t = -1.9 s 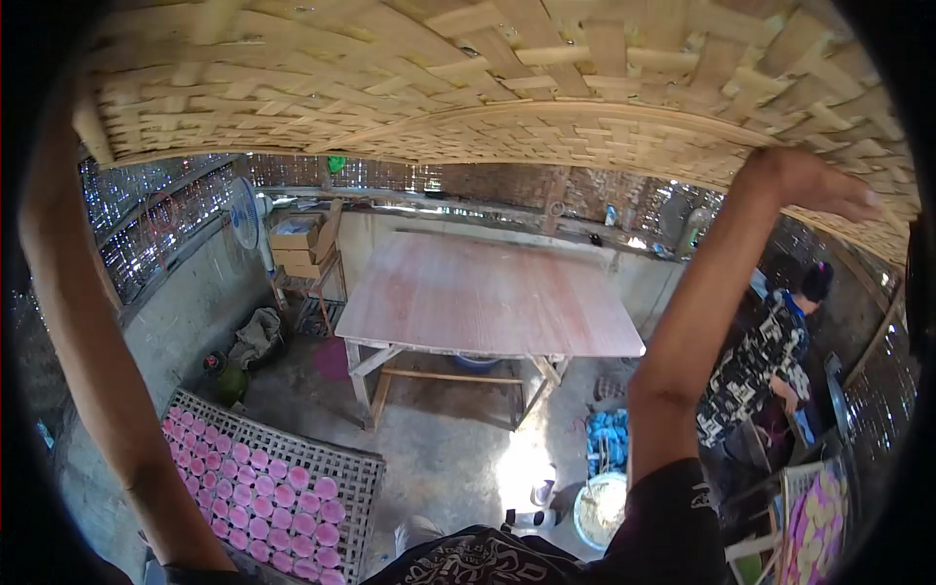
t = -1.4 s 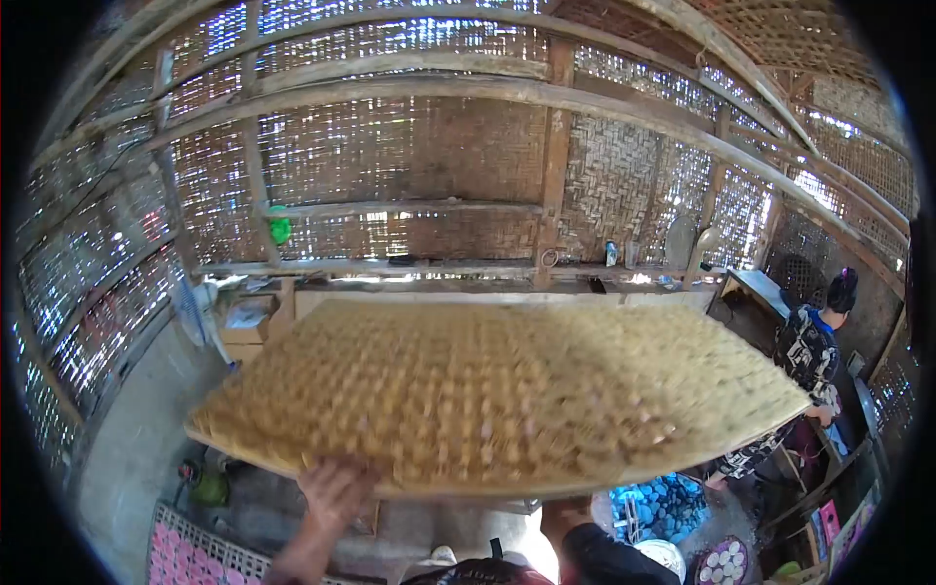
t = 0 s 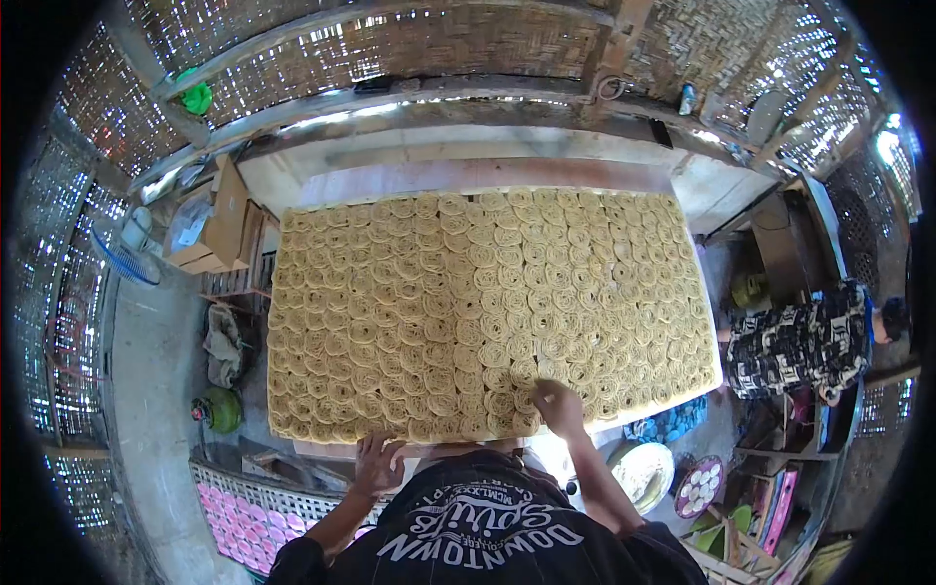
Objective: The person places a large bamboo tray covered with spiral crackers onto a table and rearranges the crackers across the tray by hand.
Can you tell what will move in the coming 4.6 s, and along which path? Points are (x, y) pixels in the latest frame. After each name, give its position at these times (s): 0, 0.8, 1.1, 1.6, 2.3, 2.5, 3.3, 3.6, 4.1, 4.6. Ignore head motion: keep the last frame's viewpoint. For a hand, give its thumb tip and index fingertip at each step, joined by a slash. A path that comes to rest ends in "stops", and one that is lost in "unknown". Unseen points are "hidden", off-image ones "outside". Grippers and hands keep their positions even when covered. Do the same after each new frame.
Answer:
yellow spiral cracker: hidden (515, 328) (511, 349) (501, 366) (501, 366) (501, 366) (501, 366) (501, 366) (501, 366) hidden
yellow spiral cracker: hidden hidden hidden hidden (516, 293) (516, 288) (537, 294) (514, 303) hidden hidden
yellow spiral cracker: hidden hidden hidden hidden hidden hidden hidden hidden (520, 287) (476, 307)
left hand: (399, 456)/(402, 440) (462, 369)/(471, 358) (463, 353)/(465, 337) (469, 344)/(469, 332) (497, 324)/(499, 294) (491, 315)/(496, 293) (476, 300)/(468, 306) (482, 303)/(475, 312) (492, 318)/(485, 324) (463, 322)/(462, 310)
right hand: (532, 395)/(538, 386) (530, 319)/(530, 325) (509, 348)/(519, 337) (511, 329)/(524, 315) (513, 307)/(521, 277) (513, 307)/(515, 283) (535, 288)/(532, 284) (525, 297)/(522, 288) (520, 288)/(522, 265) (471, 301)/(469, 288)

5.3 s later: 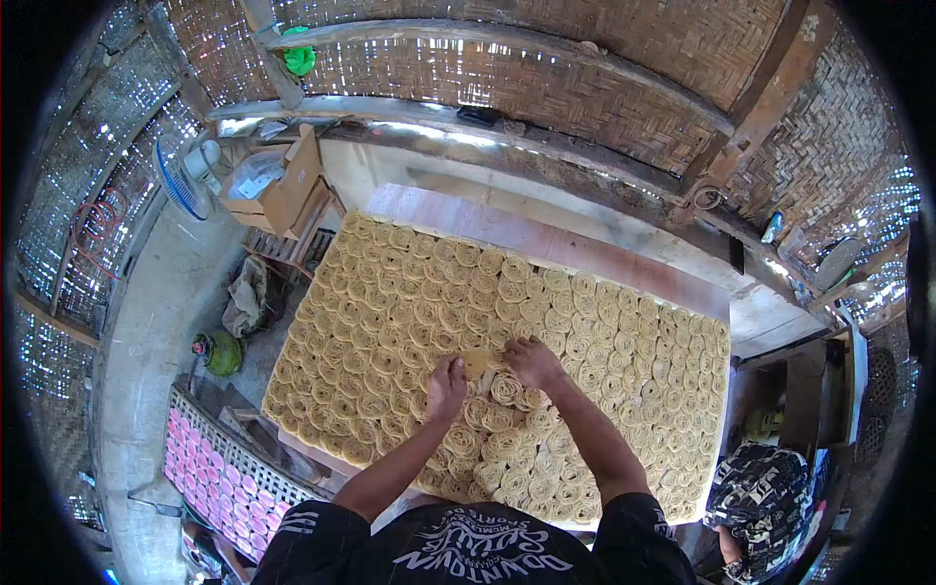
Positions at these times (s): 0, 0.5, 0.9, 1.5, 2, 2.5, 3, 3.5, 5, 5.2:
yellow spiral cracker: (474, 363) (498, 381) hidden hidden hidden hidden hidden hidden hidden hidden
yellow spiral cracker: hidden (513, 350) (517, 371) (517, 371) hidden hidden hidden hidden hidden hidden
yellow spiral cracker: hidden hidden hidden hidden hidden hidden (560, 281) (537, 288) hidden hidden
left hand: (463, 364)/(460, 360) (484, 376)/(482, 368) (493, 349)/(497, 336) (496, 327)/(495, 325) (502, 308)/(492, 302) (515, 316)/(511, 309) (517, 315)/(517, 293) (509, 310)/(505, 297) (436, 249)/(432, 242) (438, 248)/(433, 242)
right hand: (511, 368)/(507, 358) (529, 352)/(525, 352) (526, 345)/(530, 336) (543, 339)/(545, 329) (552, 291)/(555, 294) (543, 305)/(545, 293) (571, 278)/(565, 281) (538, 292)/(537, 290) (465, 257)/(475, 247) (456, 259)/(468, 249)

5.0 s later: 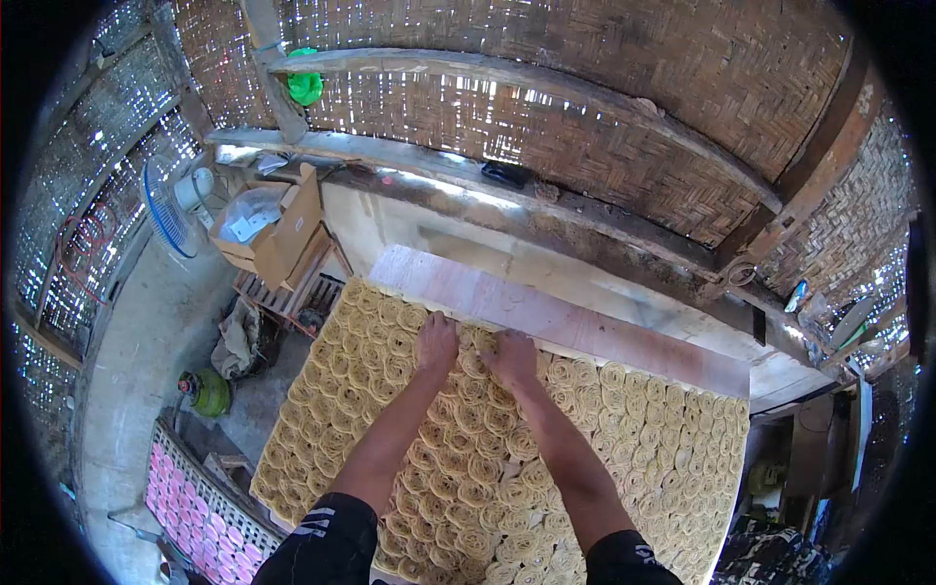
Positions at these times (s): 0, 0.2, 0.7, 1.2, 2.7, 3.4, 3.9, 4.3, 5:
yellow spiral cracker: (480, 358) (475, 357) (516, 349) (517, 351) hidden hidden hidden hidden hidden
yellow spiral cracker: hidden hidden hidden hidden hidden hidden hidden (496, 436) (501, 408)
left hand: (452, 334)/(449, 326) (454, 331)/(449, 324) (463, 348)/(462, 336) (474, 374)/(476, 363) (484, 374)/(481, 361) (471, 423)/(467, 403) (459, 436)/(468, 420) (468, 435)/(471, 421) (457, 450)/(458, 436)
right hand: (487, 348)/(498, 336) (475, 347)/(490, 335) (524, 351)/(532, 346) (499, 381)/(506, 374) (488, 414)/(510, 406) (539, 405)/(535, 409) (475, 451)/(495, 439) (508, 442)/(518, 440) (472, 477)/(489, 467)

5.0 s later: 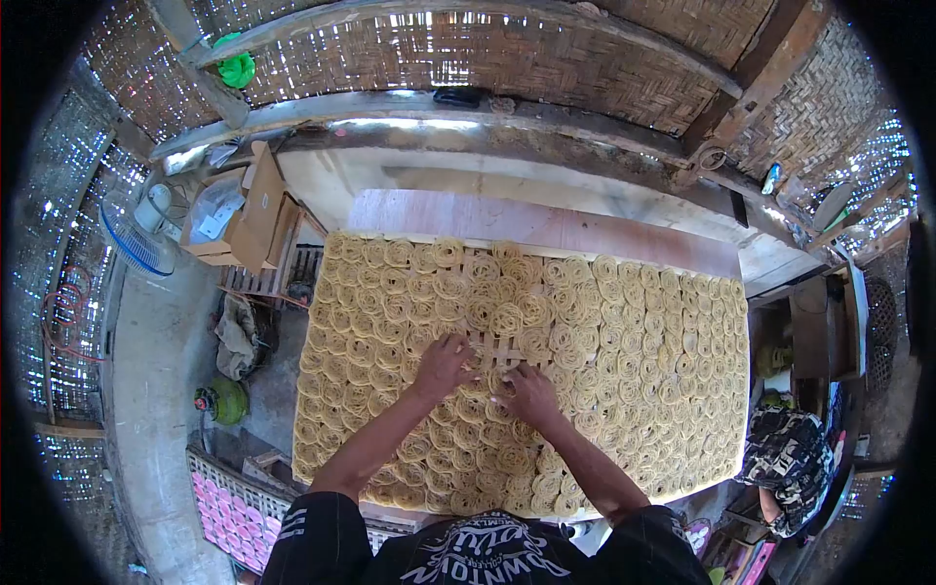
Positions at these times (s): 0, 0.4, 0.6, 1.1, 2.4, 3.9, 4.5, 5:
left hand: (475, 371)/(472, 357) (462, 343)/(461, 342) (469, 343)/(463, 345) (470, 401)/(476, 386) (484, 404)/(475, 394) (463, 417)/(464, 403) (462, 452)/(458, 444) (487, 467)/(489, 457)
right hand: (495, 395)/(508, 381) (537, 354)/(537, 351) (532, 356)/(536, 347) (499, 422)/(502, 409) (532, 407)/(533, 406) (482, 466)/(494, 453) (507, 466)/(522, 457) (525, 456)/(543, 455)

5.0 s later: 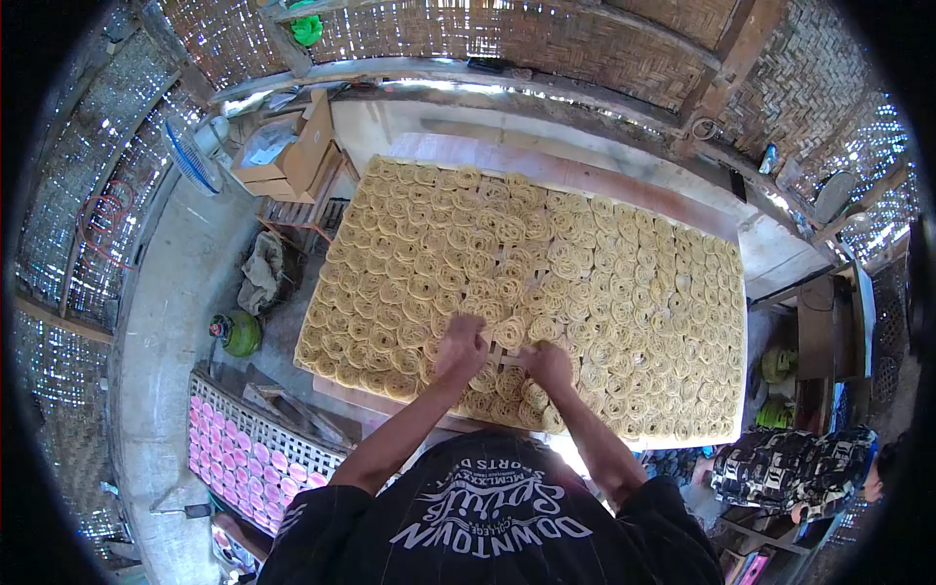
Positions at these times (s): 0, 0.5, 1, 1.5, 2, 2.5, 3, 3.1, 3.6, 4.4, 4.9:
yellow spiral cracker: hidden hidden hidden hidden (514, 390) (543, 362) (558, 348) (558, 348) (558, 348) hidden hidden
yellow spiral cracker: hidden hidden hidden hidden hidden (475, 366) (496, 359) (494, 358) (494, 358) hidden hidden
left hand: (478, 338)/(481, 325) (481, 378)/(471, 367) (482, 373)/(477, 365) (475, 420)/(482, 406) (471, 420)/(481, 410) (454, 370)/(455, 369) (519, 380)/(514, 353) (519, 389)/(514, 363) (504, 406)/(492, 388) (492, 399)/(490, 391) (442, 409)/(429, 390)
right hand: (517, 351)/(534, 357) (494, 390)/(510, 373) (508, 383)/(524, 371) (502, 415)/(515, 397) (517, 394)/(521, 392) (563, 366)/(553, 360) (574, 362)/(560, 352) (577, 363)/(566, 360) (560, 367)/(560, 366) (543, 374)/(549, 372) (470, 405)/(467, 381)

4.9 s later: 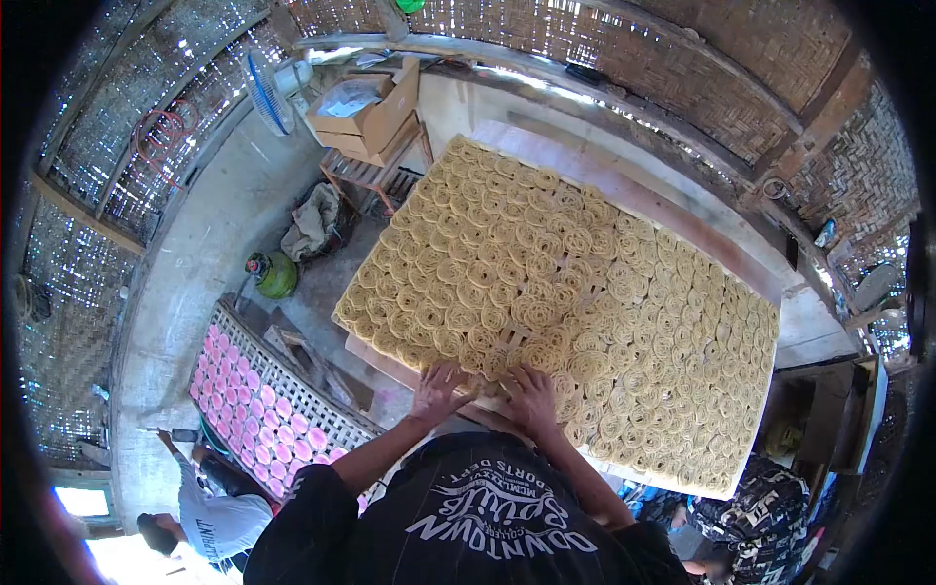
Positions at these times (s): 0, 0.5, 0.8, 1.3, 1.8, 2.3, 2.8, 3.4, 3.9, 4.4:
left hand: (472, 398)/(465, 376) (462, 397)/(465, 385) (459, 398)/(464, 385) (465, 354)/(460, 339) (476, 345)/(471, 334) (488, 363)/(494, 349) (454, 331)/(455, 318) (458, 300)/(454, 294) (444, 347)/(444, 324) (458, 336)/(459, 321)
right hand: (502, 400)/(505, 376) (487, 377)/(494, 353) (544, 336)/(544, 336) (507, 342)/(517, 331) (483, 315)/(499, 312) (541, 330)/(547, 328) (464, 364)/(477, 344) (462, 356)/(475, 345) (469, 373)/(487, 357) (458, 391)/(467, 377)

